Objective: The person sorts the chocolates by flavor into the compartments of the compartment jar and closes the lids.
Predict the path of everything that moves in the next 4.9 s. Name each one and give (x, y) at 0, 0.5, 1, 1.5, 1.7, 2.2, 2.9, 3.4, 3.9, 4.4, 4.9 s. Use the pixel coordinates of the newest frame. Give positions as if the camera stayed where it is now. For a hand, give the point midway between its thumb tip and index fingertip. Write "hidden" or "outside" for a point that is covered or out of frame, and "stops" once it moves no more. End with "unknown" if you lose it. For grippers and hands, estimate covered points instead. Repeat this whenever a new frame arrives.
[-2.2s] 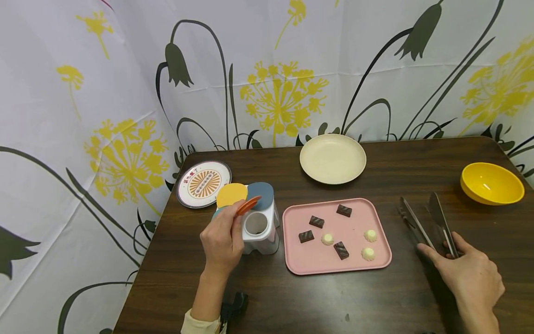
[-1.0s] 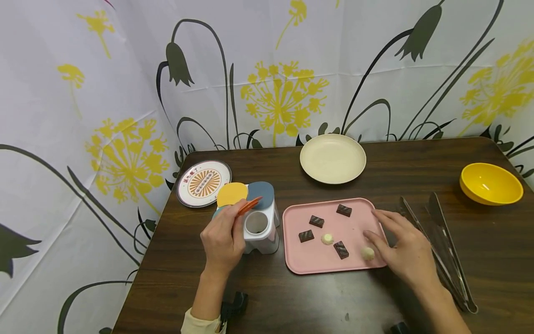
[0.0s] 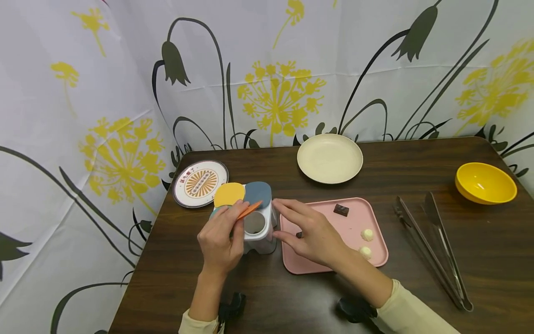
left hand: (234, 211) (237, 215) (241, 221) (238, 216) (238, 216) (237, 216) (237, 220) (238, 220) (238, 219) (238, 221) (235, 224)
right hand: (264, 219) (253, 222) (249, 227) (249, 231) (249, 231) (249, 230) (249, 230) (250, 229) (250, 230) (247, 231) (248, 226)

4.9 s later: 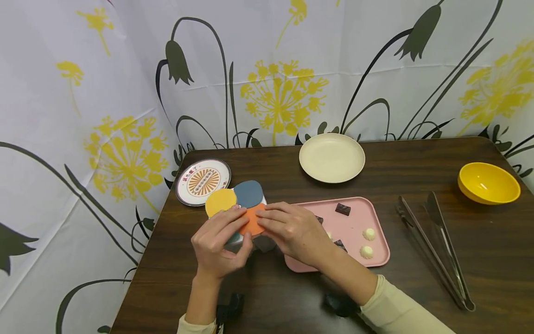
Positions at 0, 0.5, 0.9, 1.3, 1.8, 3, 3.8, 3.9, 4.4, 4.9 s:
left hand: (238, 222) (235, 236) (235, 238) (246, 237) (255, 229) (251, 225) (244, 218) (243, 216) (239, 213) (239, 212)
right hand: (250, 224) (256, 215) (258, 211) (252, 228) (255, 232) (257, 226) (260, 216) (261, 216) (264, 216) (293, 215)

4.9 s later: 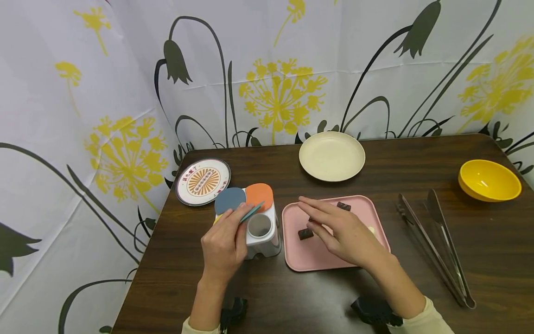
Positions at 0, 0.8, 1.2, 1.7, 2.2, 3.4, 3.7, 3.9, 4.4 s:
metal tongs: (440, 249) (440, 249) (440, 249) (434, 236) (434, 233) (384, 234) (375, 248) stops
right hand: (293, 215) (410, 216) (423, 230) (421, 235) (427, 232) (386, 243) (373, 254) stops

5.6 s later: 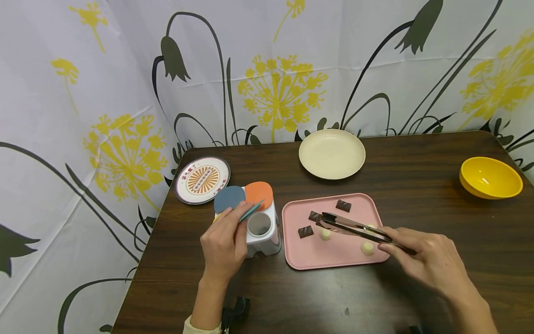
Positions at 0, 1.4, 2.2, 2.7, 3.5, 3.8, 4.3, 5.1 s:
metal tongs: (365, 232) (297, 224) (313, 224) (327, 232) (328, 234) (329, 233) (330, 231) (320, 221)
dark chocolate piece: (329, 220) (260, 223) hidden hidden hidden hidden hidden hidden
dark chocolate piece: (305, 232) (305, 232) (305, 232) (305, 232) (305, 232) (308, 228) (308, 225) (290, 214)
right hand: (368, 238) (301, 227) (313, 228) (329, 237) (326, 237) (327, 237) (328, 235) (323, 227)

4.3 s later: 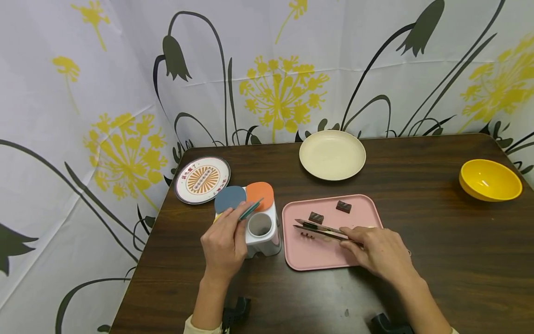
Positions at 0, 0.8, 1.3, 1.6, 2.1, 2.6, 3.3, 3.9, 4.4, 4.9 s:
metal tongs: (330, 232) (322, 222) (300, 228) (296, 230) (295, 231) (304, 230) (332, 219) (338, 221) stops
dark chocolate piece: (310, 225) (292, 214) (266, 225) (263, 225) hidden hidden hidden hidden hidden hidden
right hand: (329, 236) (325, 228) (300, 230) (297, 231) (295, 232) (305, 231) (330, 224) (335, 225) stops

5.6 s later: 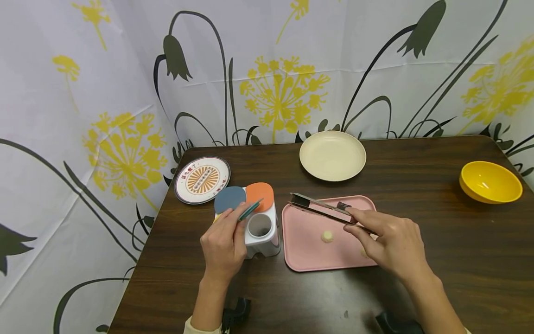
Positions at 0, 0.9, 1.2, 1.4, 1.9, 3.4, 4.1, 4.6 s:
metal tongs: (333, 212) (300, 230) (297, 230) (297, 231) (301, 231) (367, 215) stops
dark chocolate piece: (301, 200) (264, 226) (261, 226) (264, 228) hidden hidden hidden hidden
right hand: (333, 218) (303, 231) (300, 232) (299, 232) (302, 231) (365, 222) stops

